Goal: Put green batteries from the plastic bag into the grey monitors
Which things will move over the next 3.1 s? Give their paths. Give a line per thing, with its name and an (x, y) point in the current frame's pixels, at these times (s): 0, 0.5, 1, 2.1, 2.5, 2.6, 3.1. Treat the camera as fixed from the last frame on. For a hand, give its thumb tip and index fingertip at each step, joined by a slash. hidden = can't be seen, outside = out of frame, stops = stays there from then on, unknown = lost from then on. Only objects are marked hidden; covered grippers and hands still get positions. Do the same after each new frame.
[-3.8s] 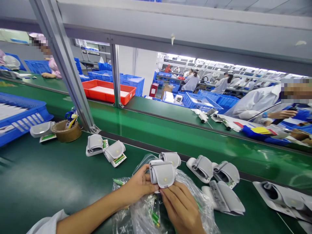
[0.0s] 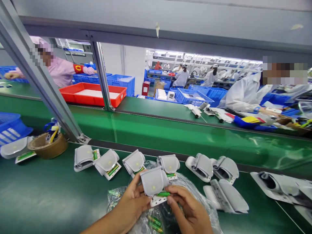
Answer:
green battery: (163, 194) (157, 200) (159, 199) (181, 201) (164, 199) (163, 197) (156, 201)
right hand: (170, 198)/(166, 190) (170, 204)/(161, 203) (167, 194)/(168, 196) (182, 196)/(176, 190) (169, 201)/(166, 194) (170, 200)/(169, 192) (166, 200)/(164, 197)

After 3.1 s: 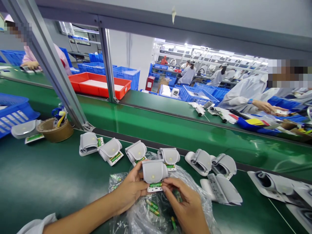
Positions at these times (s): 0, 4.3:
grey wrist monitor: (155, 174) (55, 183)
green battery: (156, 185) (59, 193)

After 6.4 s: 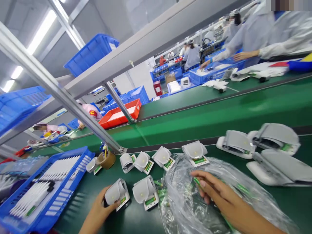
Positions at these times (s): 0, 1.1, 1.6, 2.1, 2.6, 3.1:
grey wrist monitor: (117, 194) (187, 169) (191, 168) (192, 167) (195, 171) (192, 172)
green battery: (122, 201) (186, 177) (185, 173) (185, 170) (185, 177) (186, 178)
green battery: (199, 184) (210, 171) (213, 173) (216, 171) hidden hidden
left hand: (118, 198)/(112, 188) (186, 180)/(180, 162) (185, 178)/(180, 160) (188, 182)/(180, 159) (196, 186)/(182, 163) (192, 181)/(179, 165)
right hand: (198, 178)/(190, 178) (213, 176)/(214, 170) (214, 169)/(217, 167) (217, 169)/(221, 169) (211, 186)/(202, 185) (213, 182)/(205, 178)

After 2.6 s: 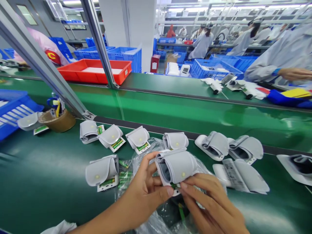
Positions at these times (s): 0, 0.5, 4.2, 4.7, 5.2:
grey wrist monitor: (176, 169) (171, 169) (93, 178) stops
clear plastic bag of batteries: (171, 205) (171, 205) (168, 178) (171, 192) (169, 194)
left hand: (176, 190)/(163, 154) (173, 183)/(157, 154) (149, 173)/(159, 169) (159, 189)/(158, 161) (151, 187)/(150, 182)
right hand: (188, 188)/(181, 189) (191, 184)/(186, 180) (202, 190)/(191, 174) (206, 191)/(191, 171) (196, 176)/(187, 176)

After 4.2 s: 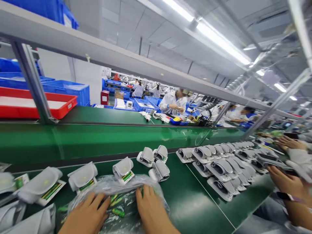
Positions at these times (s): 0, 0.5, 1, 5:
clear plastic bag of batteries: (118, 205) (124, 217) (119, 215) (137, 204)
left hand: (99, 210)/(111, 201) (110, 220)/(109, 191) (101, 222)/(100, 221) outside
right hand: (146, 199)/(139, 191) (149, 199)/(139, 188) (135, 186)/(131, 191) unknown

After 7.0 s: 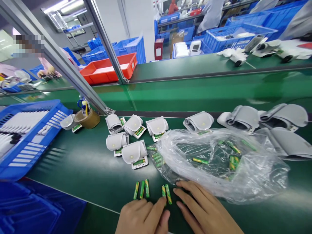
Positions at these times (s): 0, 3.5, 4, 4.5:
left hand: (162, 208)/(167, 200) (102, 180)/(107, 184) (111, 179)/(115, 183) (112, 175)/(116, 178)

